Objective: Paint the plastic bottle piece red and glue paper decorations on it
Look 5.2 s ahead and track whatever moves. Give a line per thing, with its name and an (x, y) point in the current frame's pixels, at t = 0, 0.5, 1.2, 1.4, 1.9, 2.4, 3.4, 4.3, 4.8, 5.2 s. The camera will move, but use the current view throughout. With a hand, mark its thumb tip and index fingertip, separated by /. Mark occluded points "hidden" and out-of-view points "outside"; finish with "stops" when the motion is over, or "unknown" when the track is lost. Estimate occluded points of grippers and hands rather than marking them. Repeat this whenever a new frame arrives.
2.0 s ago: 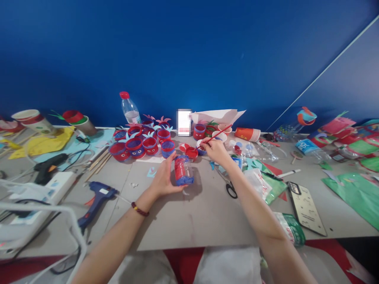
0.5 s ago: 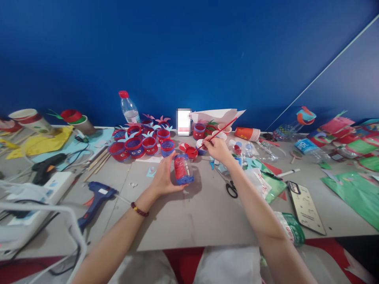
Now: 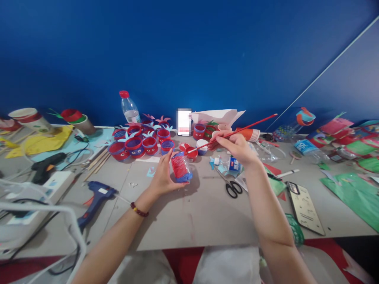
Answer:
long red paintbrush: (232, 133) (220, 138) (215, 143) (221, 139) (219, 141) (220, 140) (220, 142) (227, 139) (222, 142) (230, 137)
right hand: (215, 137)/(212, 139) (201, 146)/(199, 148) (197, 150)/(195, 152) (200, 148)/(199, 150) (200, 148)/(197, 150) (200, 147)/(197, 149) (198, 149)/(194, 153) (203, 147)/(200, 153) (199, 152)/(195, 155) (207, 145)/(205, 149)

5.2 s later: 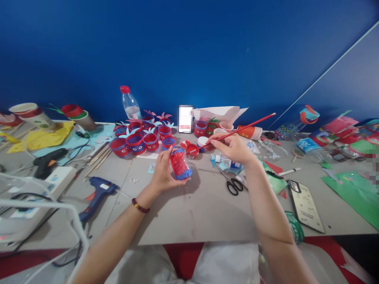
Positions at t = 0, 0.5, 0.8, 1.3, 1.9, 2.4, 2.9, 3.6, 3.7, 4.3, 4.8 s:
long red paintbrush: (232, 133) (219, 143) (232, 136) (223, 156) (223, 145) (227, 150) (227, 150) (230, 155) (234, 155) (229, 141) (237, 151)
right hand: (209, 142)/(206, 146) (197, 152)/(192, 157) (208, 144)/(203, 149) (198, 157)/(192, 160) (199, 154)/(195, 158) (201, 154)/(196, 157) (199, 158)/(194, 162) (202, 158)/(195, 161) (201, 162)/(194, 164) (206, 149)/(201, 151) (203, 161)/(197, 163)

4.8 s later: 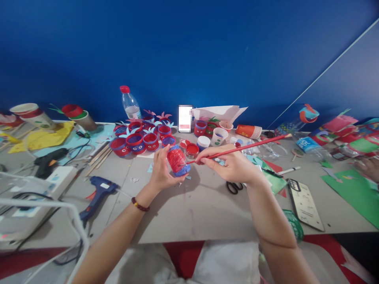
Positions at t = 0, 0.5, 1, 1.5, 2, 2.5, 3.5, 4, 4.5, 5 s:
long red paintbrush: (236, 150) (235, 141) (238, 148) (237, 140) (237, 154) (237, 140) (234, 144) (241, 139) (232, 152) (237, 144)
right hand: (203, 160)/(196, 161) (207, 148)/(202, 151) (204, 158)/(198, 161) (210, 146)/(205, 148) (200, 163)/(194, 165) (208, 147)/(203, 150) (205, 154)/(199, 158) (209, 146)/(204, 150) (200, 160)/(194, 163) (206, 150)/(201, 153)

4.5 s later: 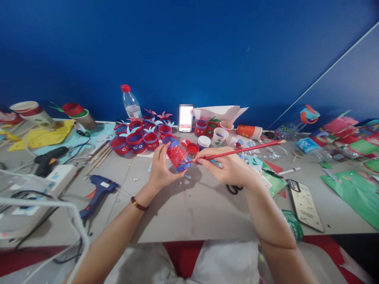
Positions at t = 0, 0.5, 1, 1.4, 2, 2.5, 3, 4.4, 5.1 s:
red and blue painted plastic bottle piece: (179, 156) (178, 155) (177, 155) (177, 155) (175, 154) (175, 153) (176, 152) (172, 150) (173, 150)
long red paintbrush: (233, 152) (238, 145) (235, 146) (240, 139) (239, 152) (241, 154) (232, 136) (217, 134) (212, 140)
left hand: (185, 169)/(170, 143) (184, 168)/(169, 143) (184, 167)/(168, 142) (184, 167)/(167, 142) (183, 166)/(166, 142) (183, 165)/(165, 142) (184, 166)/(165, 142) (181, 164)/(159, 141) (180, 164)/(159, 140)
right hand: (201, 160)/(195, 162) (207, 150)/(202, 152) (203, 155)/(198, 158) (207, 149)/(203, 153) (204, 156)/(198, 159) (203, 158)/(198, 162) (210, 139)/(208, 140) (205, 142)/(201, 146) (203, 143)/(200, 146)

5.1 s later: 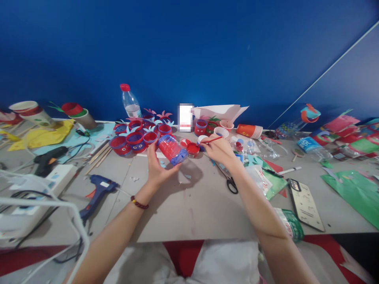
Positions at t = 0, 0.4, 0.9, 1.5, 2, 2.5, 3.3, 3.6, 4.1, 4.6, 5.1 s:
long red paintbrush: (212, 140) (216, 133) (215, 137) (216, 138) (225, 128) (230, 127) (226, 130) (227, 129) (227, 128) (225, 129) (232, 125)
right hand: (203, 142)/(200, 145) (203, 141)/(200, 146) (204, 141)/(200, 144) (204, 141)/(199, 143) (208, 136)/(206, 141) (210, 131)/(209, 134) (204, 136)/(202, 138) (205, 134)/(205, 137) (208, 132)/(207, 135) (205, 134)/(205, 139) (211, 130)/(210, 134)

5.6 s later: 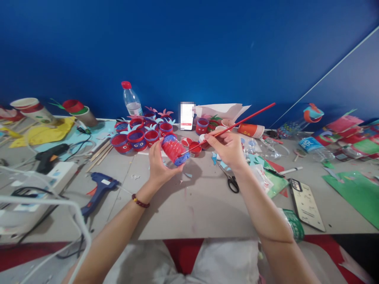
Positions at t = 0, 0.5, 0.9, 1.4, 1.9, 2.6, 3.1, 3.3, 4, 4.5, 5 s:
red and blue painted plastic bottle piece: (175, 150) (175, 149) (175, 149) (179, 151) (180, 152) (182, 155) (183, 157) (184, 158) (183, 157) stops
left hand: (183, 163)/(164, 139) (182, 162)/(163, 139) (183, 163)/(163, 139) (185, 165)/(169, 140) (185, 166)/(169, 141) (185, 169)/(171, 142) (187, 171)/(175, 144) (188, 172)/(176, 144) (188, 172)/(172, 144) (187, 170)/(172, 143) (186, 170)/(170, 143)
right hand: (205, 136)/(203, 138) (207, 134)/(205, 138) (209, 132)/(208, 136) (209, 131)/(209, 134) (214, 127)/(214, 131) (212, 128)/(212, 134) (212, 128)/(211, 132) (206, 131)/(207, 134) (215, 124)/(215, 129) (212, 128)/(211, 131) (217, 127)/(217, 128)

